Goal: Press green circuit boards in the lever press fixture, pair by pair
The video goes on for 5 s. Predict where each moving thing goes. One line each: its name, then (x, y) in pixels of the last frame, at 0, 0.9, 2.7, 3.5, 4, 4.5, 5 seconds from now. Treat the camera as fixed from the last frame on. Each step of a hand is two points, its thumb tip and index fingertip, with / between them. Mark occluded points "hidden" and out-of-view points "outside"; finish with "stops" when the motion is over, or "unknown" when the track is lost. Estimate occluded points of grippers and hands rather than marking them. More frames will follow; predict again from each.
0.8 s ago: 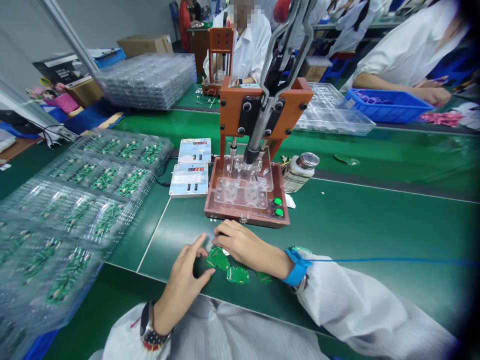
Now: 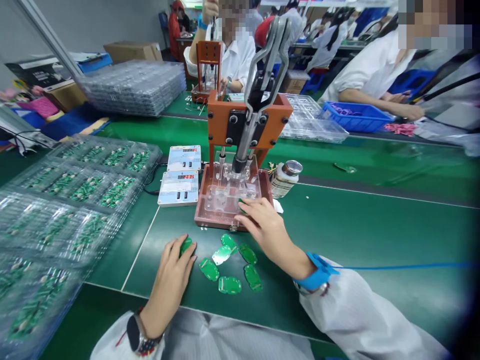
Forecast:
press lever with red handle: (265, 35) (265, 35) (249, 156) (253, 164) (262, 149) stops
green circuit board: (186, 244) (221, 200) stops
green circuit board: (209, 269) (209, 269) (209, 269) (209, 269) (209, 269) (203, 261) (208, 259)
green circuit board: (222, 255) (222, 255) (222, 255) (222, 255) (216, 256) (216, 246) (217, 251)
left hand: (193, 255)/(198, 247) (224, 206)/(229, 195) (189, 197)/(191, 161) (179, 195)/(188, 169) (201, 267)/(201, 251) (205, 267)/(207, 242) (214, 265)/(217, 239)
right hand: (240, 215)/(236, 205) (239, 208)/(236, 199) (253, 181)/(249, 182) (263, 177)/(259, 202) (224, 258)/(216, 266) (215, 252)/(215, 248) (258, 234)/(293, 257)

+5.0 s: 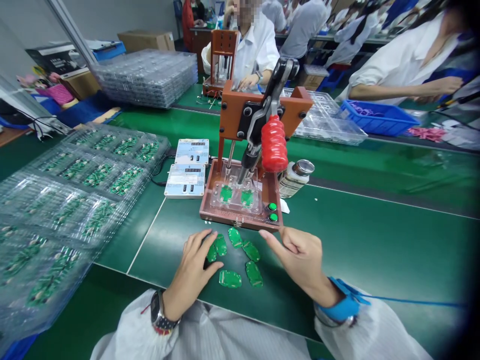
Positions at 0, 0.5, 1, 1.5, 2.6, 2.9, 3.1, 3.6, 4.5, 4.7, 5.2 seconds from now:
press lever with red handle: (274, 144) (274, 144) (274, 144) (274, 144) (279, 153) (284, 76) (287, 24) (290, 19) stops
green circuit board: (247, 198) (247, 198) (247, 198) (247, 198) (247, 198) (247, 198) (247, 198) (247, 197) (232, 201) (285, 213) (322, 196)
green circuit board: (226, 194) (226, 194) (226, 194) (226, 194) (226, 194) (226, 194) (226, 194) (226, 194) (233, 201) (285, 215) (327, 199)
green circuit board: (211, 252) (213, 251) (212, 251) (212, 252) (212, 253) (212, 253) (211, 252) (212, 252) (206, 200) (219, 200) (232, 198)
green circuit board: (221, 245) (221, 247) (220, 247) (220, 247) (220, 248) (220, 248) (219, 246) (219, 247) (216, 196) (229, 202) (245, 198)
left hand: (216, 258)/(221, 234) (218, 255)/(223, 235) (216, 255)/(223, 236) (217, 256)/(224, 236) (216, 257)/(224, 236) (215, 257)/(224, 236) (214, 255)/(223, 236) (216, 254)/(224, 238) (214, 205)/(220, 194) (225, 206)/(234, 196) (244, 204)/(250, 190)
right hand: (263, 231)/(298, 257) (259, 249)/(300, 257) (255, 254)/(292, 255) (262, 231)/(314, 241) (249, 176)/(269, 173) unknown

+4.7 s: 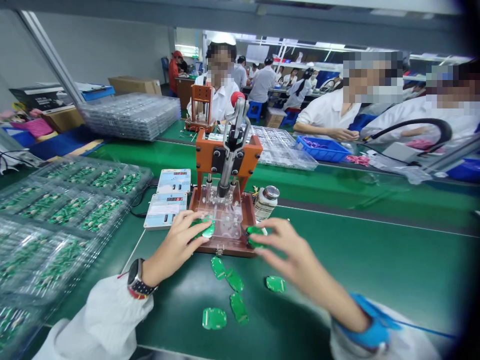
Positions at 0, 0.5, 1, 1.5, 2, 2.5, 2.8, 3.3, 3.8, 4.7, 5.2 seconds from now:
press lever with red handle: (238, 101) (238, 101) (238, 101) (238, 101) (238, 101) (248, 90) (230, 190) (227, 181) stops
green circuit board: (255, 236) (300, 220) (360, 198) stops
green circuit board: (255, 238) (282, 221) (316, 202) stops
green circuit board: (199, 228) (213, 224) (206, 222) stops
green circuit board: (208, 229) (224, 224) stops
left hand: (204, 234)/(213, 223) (223, 230)/(228, 216) (210, 227)/(212, 212) (209, 227)/(212, 204) (183, 209)/(185, 196) (178, 208)/(178, 190) (182, 217)/(184, 187) (172, 217)/(177, 186) (171, 220)/(176, 187) (213, 339)/(227, 304) (214, 296)/(224, 275)
right hand: (260, 243)/(251, 236) (292, 184)/(290, 183) (222, 232)/(219, 220) (225, 229)/(224, 225) (260, 189)/(250, 187) (258, 65)/(226, 68) (229, 197)/(205, 187) (256, 253)/(292, 259) (254, 264)/(288, 264) (259, 277)/(294, 281) (247, 293)/(279, 290)

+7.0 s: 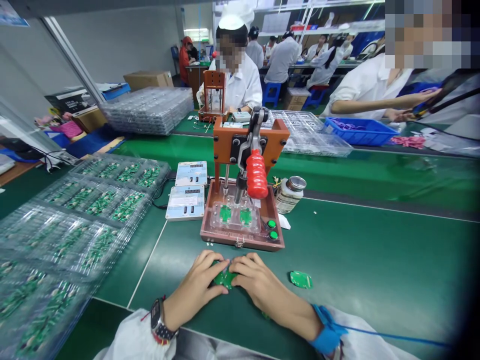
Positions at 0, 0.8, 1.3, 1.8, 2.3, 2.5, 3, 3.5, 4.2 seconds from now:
press lever with red handle: (257, 175) (254, 181) (258, 137) (262, 77) stops
green circuit board: (225, 213) (225, 213) (225, 213) (225, 213) (225, 215) (223, 215) hidden hidden (354, 182)
green circuit board: (245, 216) (245, 216) (245, 216) (247, 217) hidden hidden hidden hidden (396, 187)
green circuit board: (219, 277) (218, 274) (223, 278) (224, 279) (209, 258) (208, 245) (241, 235) (251, 225) (234, 224)
green circuit board: (228, 279) (230, 275) (231, 276) (231, 276) (210, 247) (207, 232) (237, 228) (249, 218) (246, 217)
left hand: (225, 288)/(234, 264) (220, 284)/(230, 264) (228, 289)/(236, 264) (229, 288)/(237, 266) (209, 258)/(213, 249) (207, 242)/(211, 231) (232, 235)/(242, 220) (246, 222)/(254, 206) (227, 219)/(229, 206)
right hand: (240, 280)/(232, 288) (246, 207)/(239, 175) unknown

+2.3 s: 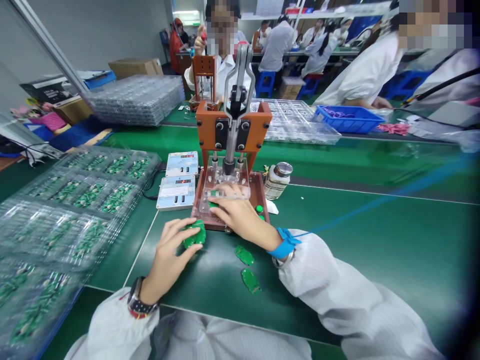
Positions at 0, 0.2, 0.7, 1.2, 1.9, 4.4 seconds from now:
press lever with red handle: (241, 52) (241, 52) (241, 52) (241, 52) (241, 52) (231, 159)
green circuit board: (214, 203) (212, 203) hidden hidden (334, 164) hidden
green circuit board: (190, 237) (186, 223) (215, 215) (227, 205) (215, 203) (212, 201)
green circuit board: (199, 233) (195, 219) (225, 214) (237, 205) (235, 204) (232, 203)
left hand: (198, 244)/(201, 234) (196, 228)/(199, 218) (220, 221)/(229, 206) (235, 208)/(241, 192) (215, 206)/(218, 194) unknown
right hand: (213, 209)/(207, 201) (211, 207)/(205, 199) (315, 186)/(311, 179) (289, 173)/(280, 172) (233, 209)/(232, 205) (231, 186)/(212, 167)

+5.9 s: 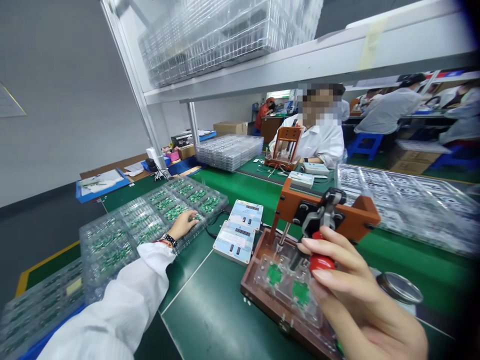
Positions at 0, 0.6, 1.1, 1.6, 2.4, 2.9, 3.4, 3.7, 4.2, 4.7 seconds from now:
press lever with red handle: (321, 255) (321, 259) (322, 257) (320, 254) (323, 260) (322, 259) (323, 260) (364, 238) (345, 160) (345, 160)
small bunch of green circuit boards: (192, 217) (195, 215) (189, 222) (189, 224) outside (256, 358) (258, 359) (264, 354) outside (256, 356)
left hand: (200, 219)/(199, 214) (202, 220)/(200, 213) (189, 233)/(191, 220) (192, 234)/(194, 219) outside outside/(260, 349) outside/(278, 346) outside outside outside/(262, 333)
right hand: (318, 281)/(310, 283) (318, 282)/(311, 286) (319, 283)/(310, 282) (315, 281)/(310, 280) (316, 286)/(311, 266) (311, 277)/(297, 255) (300, 267)/(304, 245) (327, 226)/(337, 205) (387, 251)/(385, 250) (284, 292)/(279, 275)

